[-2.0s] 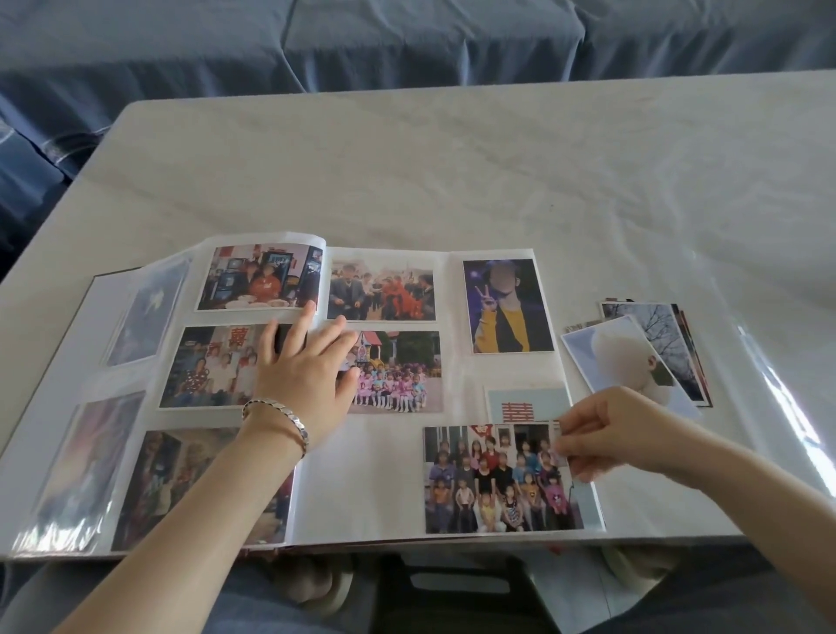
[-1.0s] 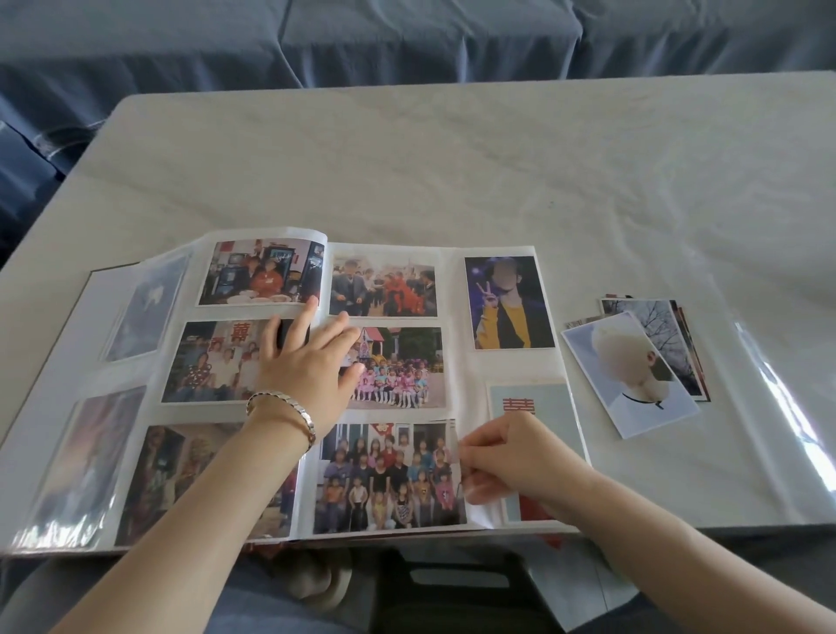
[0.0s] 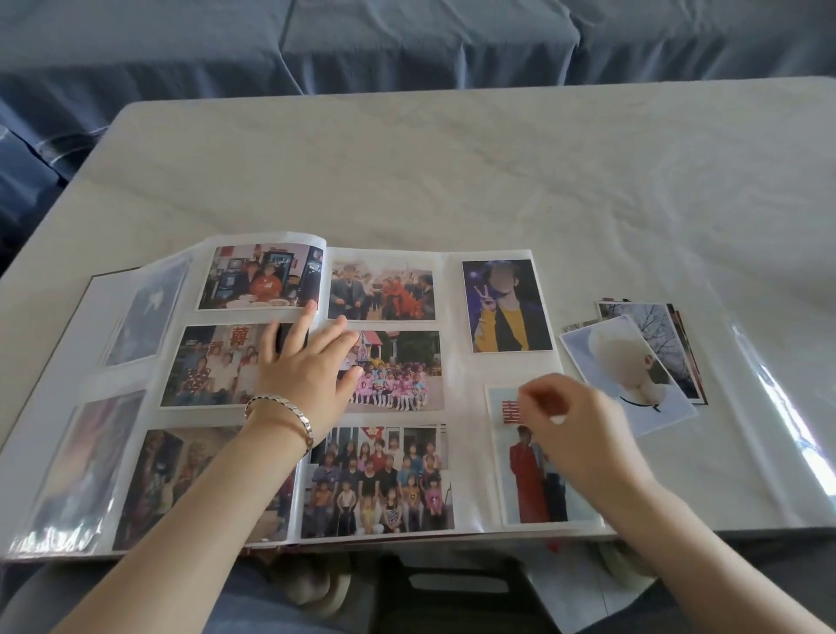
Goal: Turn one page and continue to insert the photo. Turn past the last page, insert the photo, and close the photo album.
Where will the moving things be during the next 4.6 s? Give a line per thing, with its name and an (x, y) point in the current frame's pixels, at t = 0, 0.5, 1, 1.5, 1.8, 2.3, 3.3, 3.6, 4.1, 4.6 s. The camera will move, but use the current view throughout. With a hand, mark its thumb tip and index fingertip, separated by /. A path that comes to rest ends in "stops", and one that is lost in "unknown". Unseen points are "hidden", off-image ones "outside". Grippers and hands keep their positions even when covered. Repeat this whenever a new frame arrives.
photo album with clear sleeve pages: (307, 399) (341, 398) (344, 393) (270, 382) (279, 397) (305, 395) (374, 385) (367, 389) (374, 390) (364, 390)
colorful group portrait photo: (378, 480) (383, 485) (353, 477) hidden hidden hidden hidden hidden hidden hidden
left hand: (362, 356)/(360, 322) (500, 355)/(482, 335) (443, 330)/(439, 335) (67, 294)/(74, 198) (122, 356)/(79, 288) (328, 368)/(325, 312) (499, 320)/(491, 322) (447, 335)/(463, 342) (418, 334)/(415, 357) (462, 318)/(441, 318)
right hand: (518, 397)/(515, 399) (547, 382)/(544, 372) (500, 382)/(485, 361) (271, 370)/(254, 312) (269, 393)/(264, 334) (463, 367)/(450, 341) (499, 375)/(501, 350) (528, 376)/(536, 349) (546, 376)/(572, 419) (473, 395)/(443, 382)

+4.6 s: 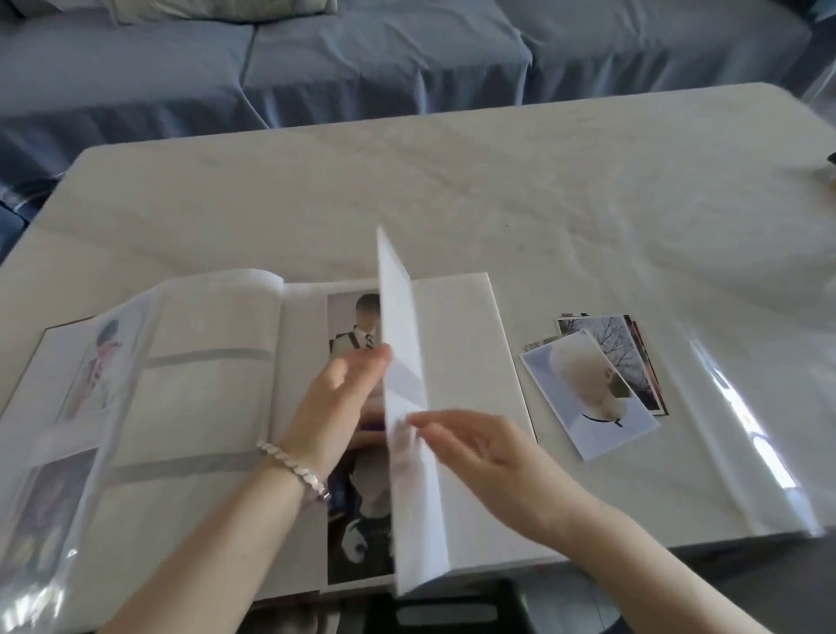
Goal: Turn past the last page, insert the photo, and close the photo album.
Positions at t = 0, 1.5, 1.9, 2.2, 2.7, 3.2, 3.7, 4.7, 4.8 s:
photo album with clear sleeve pages: (320, 431) (271, 429) stops
pale blue portrait photo: (589, 393) (470, 291) (460, 289) (456, 292) (427, 334) (404, 334) (396, 334) (363, 338) (363, 338)
left hand: (405, 354)/(393, 352) (398, 390)/(367, 332) (397, 389)/(365, 331) (397, 393)/(367, 331) (398, 389)/(355, 328) (400, 389)/(353, 329) (363, 385)/(316, 329) (358, 397)/(355, 365) (357, 401)/(359, 371)
right hand: (415, 435)/(390, 422) (500, 272)/(495, 277) (493, 274)/(497, 276) (489, 282)/(491, 280) (452, 322)/(448, 324) (427, 314)/(425, 318) (437, 331)/(428, 338) (519, 347)/(512, 339) (548, 354)/(553, 335)

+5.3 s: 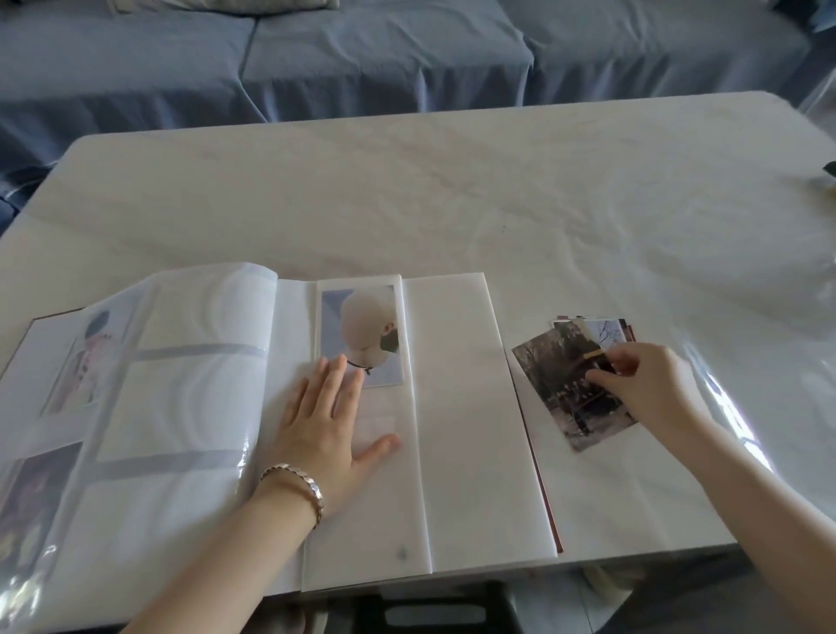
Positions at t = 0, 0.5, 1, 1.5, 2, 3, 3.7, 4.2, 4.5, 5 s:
dark outdoor group photo: (575, 386) (567, 359) (456, 402) (454, 398) (443, 417) (399, 494) (337, 495) (345, 498) (335, 497) (352, 508)
white-bordered bare tree photo: (602, 333) (602, 333) (602, 333) (602, 333) (602, 333) (602, 333) (602, 333) (602, 333) (602, 333) (590, 365)
left hand: (389, 433)/(356, 351) (387, 415)/(363, 355) (373, 413)/(360, 359) (374, 415)/(362, 363) (372, 413)/(358, 360) (333, 397)/(364, 362) (297, 404)/(361, 360) (299, 404)/(360, 359) (296, 404)/(359, 359) (333, 393)/(360, 369)
right hand: (584, 374)/(593, 366) (586, 351)/(587, 343) (485, 397)/(488, 413) (485, 396)/(484, 404) (471, 412)/(466, 418) (438, 449)/(433, 457) (375, 441)/(382, 468) (382, 453)/(401, 458) (383, 453)/(393, 448) (556, 378)/(584, 350)

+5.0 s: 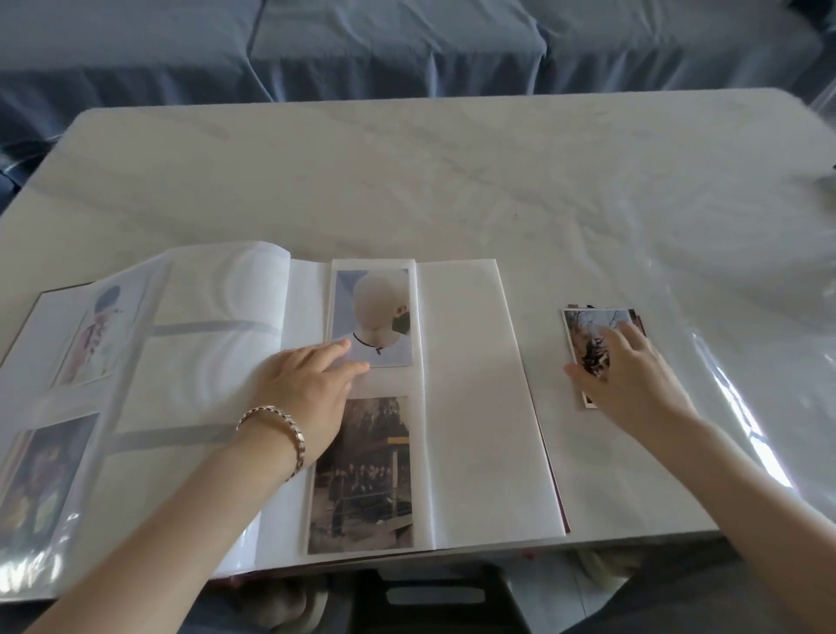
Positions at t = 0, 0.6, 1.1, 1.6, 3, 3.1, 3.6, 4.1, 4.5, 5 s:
white-bordered bare tree photo: (604, 350) (595, 365) (594, 373) (558, 346) (103, 317) (99, 313) (84, 292) (182, 293) (200, 291) (214, 291)
left hand: (346, 372)/(373, 349) (441, 354)/(446, 314) (413, 357)/(441, 328) (444, 362)/(443, 342) (56, 334)/(73, 379) (55, 332)/(51, 383) (48, 313)/(66, 324) (150, 307)/(142, 308) (135, 282)/(137, 281) (141, 281)/(154, 279)
right hand: (565, 364)/(594, 338) (558, 388)/(594, 361) (562, 396)/(620, 347) (568, 340)/(585, 296) (204, 408)/(206, 344) stops

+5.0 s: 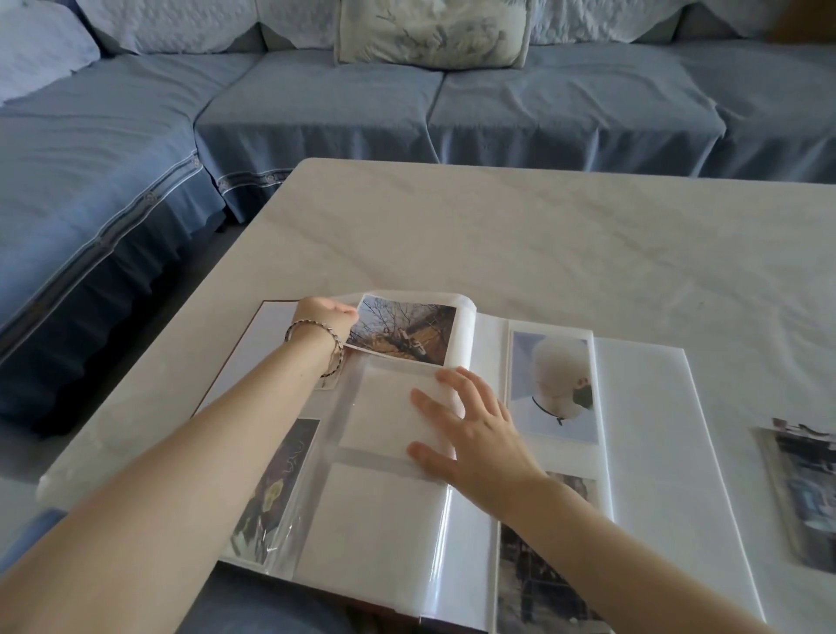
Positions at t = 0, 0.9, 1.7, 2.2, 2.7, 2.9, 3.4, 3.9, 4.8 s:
white-bordered bare tree photo: (402, 329) (417, 316) (416, 316) (417, 318) (418, 317) (419, 316) (417, 333) stops
street photo with orange flare: (807, 497) (807, 497) (807, 497) (807, 497) (807, 497) (807, 497) (807, 497) (807, 497) (790, 486)
left hand: (352, 310)/(360, 311) (400, 289)/(376, 284) (391, 285)/(371, 291) (379, 307)/(372, 304) (382, 297)/(372, 298) (385, 296)/(375, 300) (361, 317)/(354, 302) (437, 358)/(414, 323) (576, 448)/(580, 406)
right hand: (405, 440)/(408, 381) (421, 424)/(419, 374) (433, 428)/(425, 381) (432, 431)/(424, 381) (433, 431)/(426, 380) (434, 430)/(427, 379) (437, 432)/(426, 382) (546, 458)/(525, 423) (830, 478)/(831, 451)

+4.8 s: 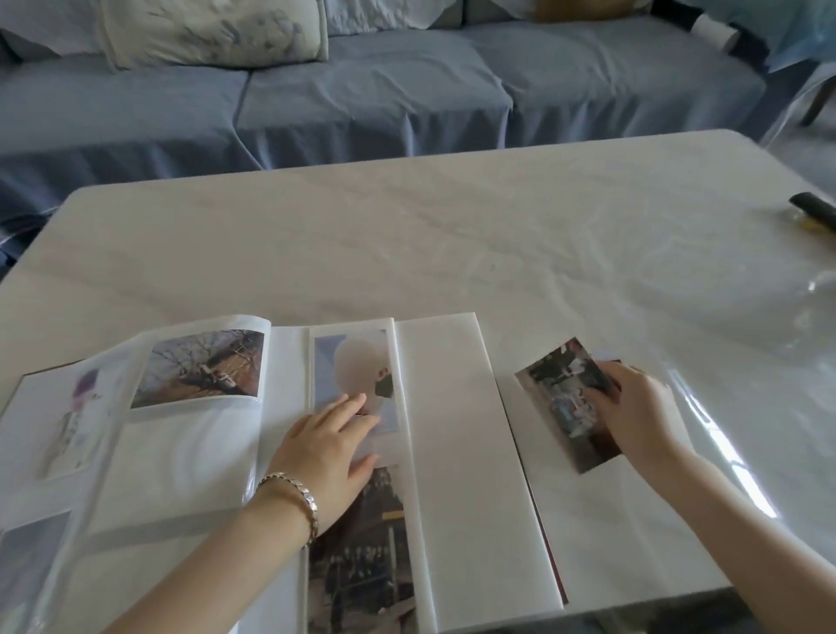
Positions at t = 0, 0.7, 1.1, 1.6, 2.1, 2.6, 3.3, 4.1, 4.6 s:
street photo with orange flare: (572, 405) (297, 449) (20, 457) outside (37, 498) (116, 475) (140, 479) (135, 465) (140, 460)
left hand: (382, 438)/(385, 394) (260, 446)/(267, 428) outside outside (15, 528)/outside (50, 484)/(53, 434) (73, 489)/(70, 480) (112, 460)/(55, 439) (90, 457)/(72, 448)
right hand: (588, 392)/(587, 368) (352, 383)/(330, 385) (218, 413)/(203, 377) (221, 412)/(206, 377) (220, 413)/(206, 379) (224, 407)/(206, 379) (233, 393)/(211, 378) (221, 402)/(206, 371) (216, 398)/(210, 370)

